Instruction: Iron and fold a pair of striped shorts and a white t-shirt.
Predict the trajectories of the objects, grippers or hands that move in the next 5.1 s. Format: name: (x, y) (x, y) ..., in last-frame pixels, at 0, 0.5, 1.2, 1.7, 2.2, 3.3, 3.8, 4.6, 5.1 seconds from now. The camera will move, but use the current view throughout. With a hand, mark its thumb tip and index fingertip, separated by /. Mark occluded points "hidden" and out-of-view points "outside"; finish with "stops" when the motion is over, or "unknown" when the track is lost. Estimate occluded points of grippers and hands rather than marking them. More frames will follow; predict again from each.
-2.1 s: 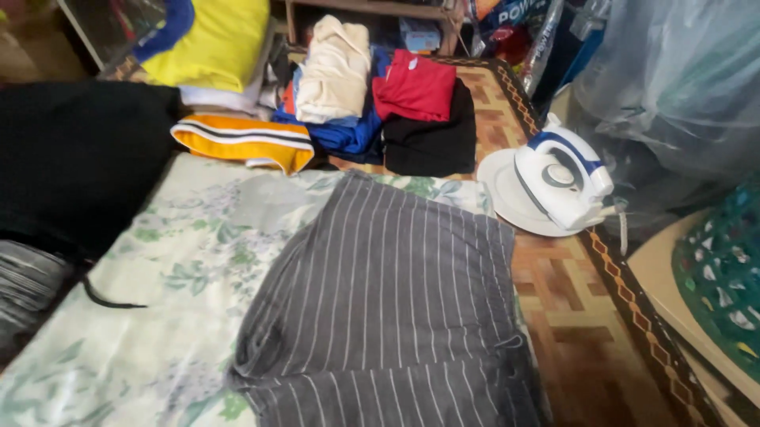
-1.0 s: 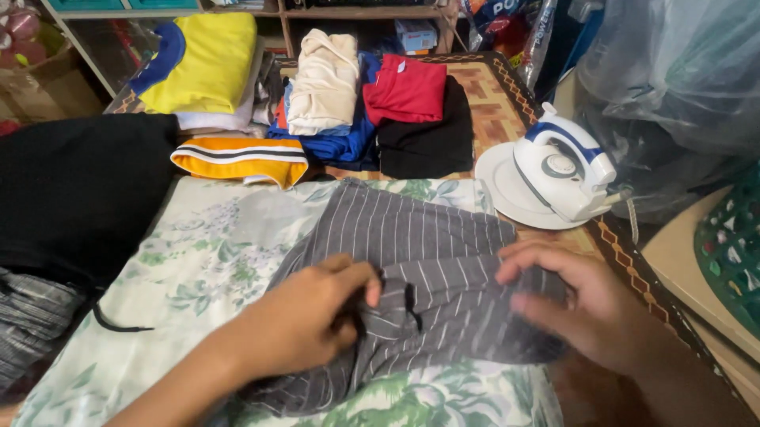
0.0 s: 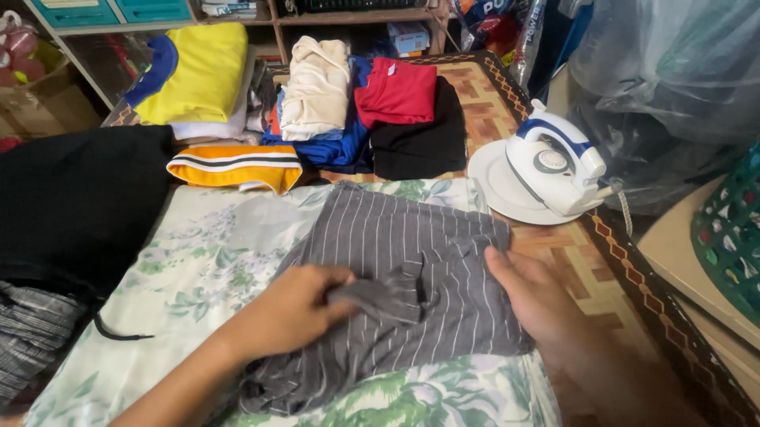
dark gray pinstriped shorts: (392, 291) (390, 257) (382, 265) (380, 261) (373, 254) (374, 243) (408, 257) (438, 291) (437, 289)
left hand: (351, 305)/(352, 296) (333, 176)/(336, 179) (340, 199)/(315, 188) (349, 233)/(331, 196) (336, 233)/(332, 214) (457, 310)/(456, 275) (484, 356)/(498, 299) (432, 250)/(423, 232) (419, 276)/(375, 247)
right hand: (499, 253)/(475, 264) (508, 218)/(498, 212) (510, 224)/(537, 208) (470, 274)/(478, 263) (466, 294)/(477, 262) (505, 239)/(524, 230) (522, 246)/(546, 214) (474, 217)/(471, 174) (481, 220)/(504, 195)

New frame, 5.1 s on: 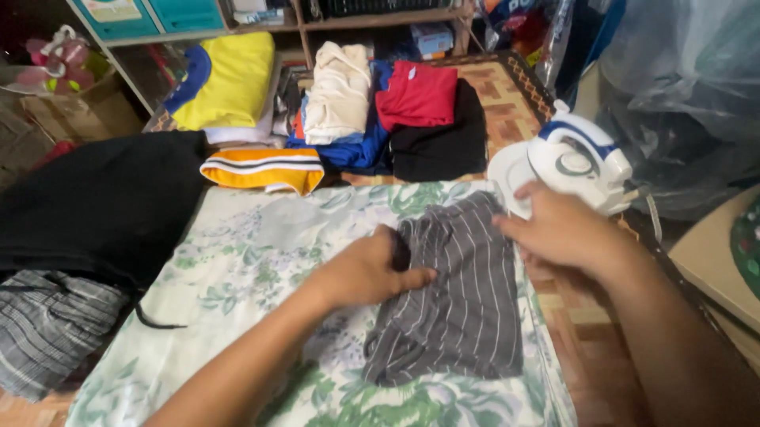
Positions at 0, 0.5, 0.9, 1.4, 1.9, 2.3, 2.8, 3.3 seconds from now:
dark gray pinstriped shorts: (451, 294) (446, 290) (448, 284) (471, 241) (434, 240) (437, 249) (407, 240) (101, 384)
left hand: (429, 278)/(387, 250) (424, 284)/(388, 260) (430, 276)/(392, 249) (422, 261)/(444, 230) (412, 230)/(406, 182) (420, 258)/(412, 188) (381, 246)/(375, 142) (38, 411)/outside
right hand: (491, 223)/(515, 199) (475, 234)/(498, 226) (479, 214)/(483, 202) (534, 183)/(517, 156) (466, 223)/(475, 173) (459, 242)/(494, 174) (436, 253)/(451, 174) (154, 335)/(151, 258)

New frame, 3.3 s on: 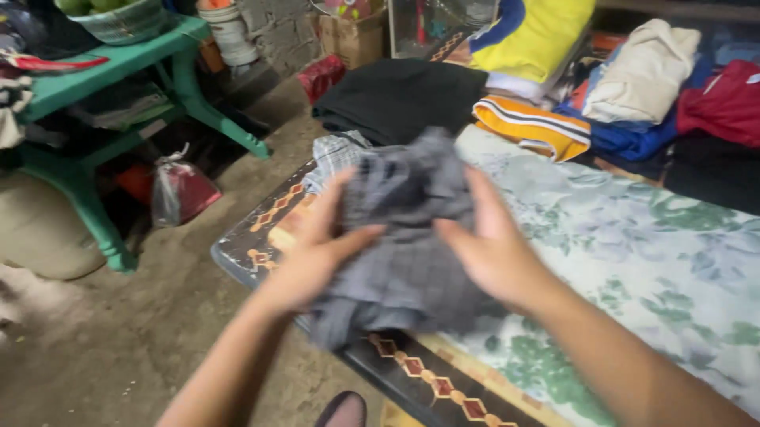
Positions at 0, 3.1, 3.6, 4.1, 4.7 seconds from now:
right hand: (441, 224)/(460, 168) (664, 322)/(663, 305) (657, 307)/(696, 260) (671, 305)/(738, 259) (718, 305)/(729, 291)

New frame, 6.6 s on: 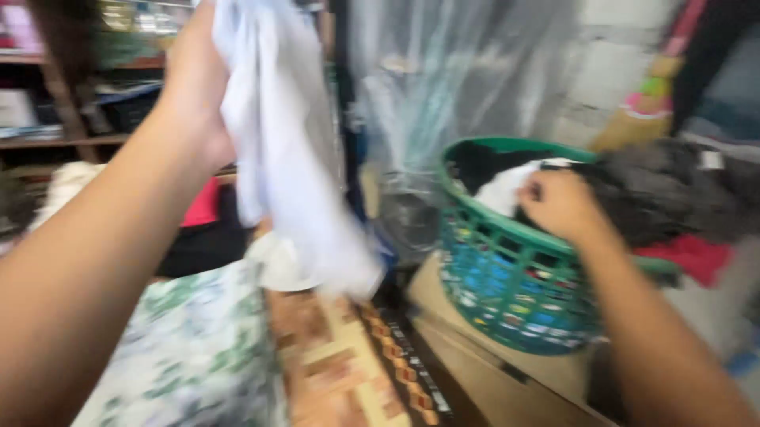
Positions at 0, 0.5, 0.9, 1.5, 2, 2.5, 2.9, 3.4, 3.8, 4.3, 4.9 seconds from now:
white t-shirt: (285, 142) (74, 393) (70, 382) (124, 305) (126, 346) (127, 351) (86, 353) (56, 382) outside outside (144, 217)
left hand: outside/(283, 19) outside (73, 382)/(35, 413) outside outside (43, 353)/(45, 341) outside outside outside outside outside/(9, 155)

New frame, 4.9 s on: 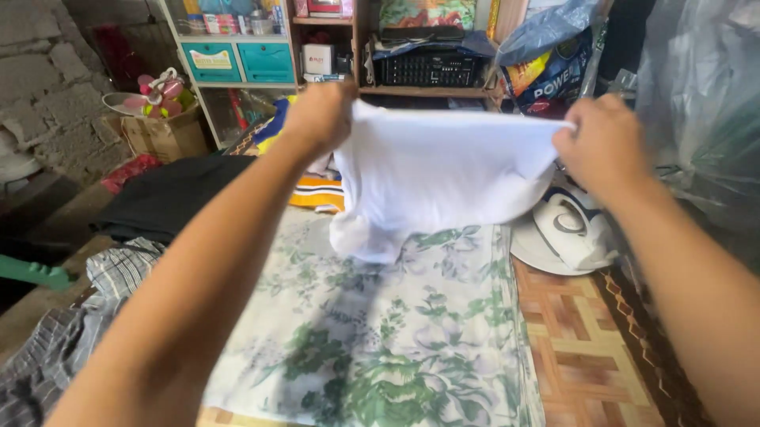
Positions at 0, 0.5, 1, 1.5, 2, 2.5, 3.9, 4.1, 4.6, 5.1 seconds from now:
white t-shirt: (439, 168) (404, 315) (416, 341) (372, 319) (357, 313) (359, 317) (398, 315) (394, 313) (378, 312) (390, 312)
left hand: (337, 104)/(351, 98) (246, 395)/(294, 373) (333, 246)/(303, 256) (304, 230)/(311, 228) (289, 238)/(284, 230) (280, 229)/(273, 229) (260, 215)/(252, 214) (271, 225)/(255, 221) (259, 258)/(244, 262) (290, 291)/(242, 296)
right hand: (561, 135)/(570, 127) (552, 408)/(547, 403) (469, 265)/(467, 259) (340, 244)/(354, 254) (357, 229)/(362, 218) (357, 236)/(352, 220) (514, 222)/(520, 210) (512, 234)/(508, 217) (400, 297)/(394, 254) (465, 247)/(469, 214)

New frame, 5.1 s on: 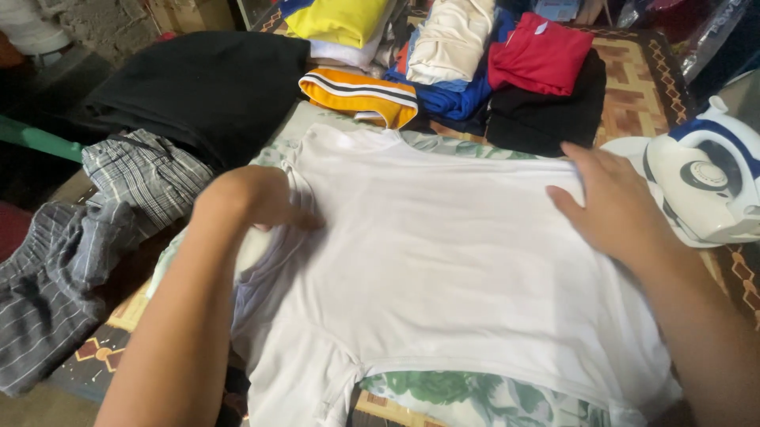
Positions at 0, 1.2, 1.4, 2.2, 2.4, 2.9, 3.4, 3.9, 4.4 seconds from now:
white t-shirt: (439, 261) (445, 255) (445, 252) (446, 200) (449, 200) (435, 207) (436, 200) (435, 214) (448, 194)
left hand: (322, 221)/(267, 218) (342, 159)/(311, 128) (348, 143)/(318, 126) (331, 55)/(310, 43) (337, 83)/(310, 50) (302, 202)/(252, 195) (276, 198)/(268, 177) (256, 212)/(242, 188) (231, 158)/(233, 151)
right hand: (550, 193)/(565, 149) (574, 179)/(584, 170) (577, 175)/(584, 168) (647, 145)/(660, 141) (657, 149)/(671, 135) (611, 213)/(630, 209) (615, 322)/(629, 302) (665, 346)/(671, 329) (735, 319)/(725, 300)

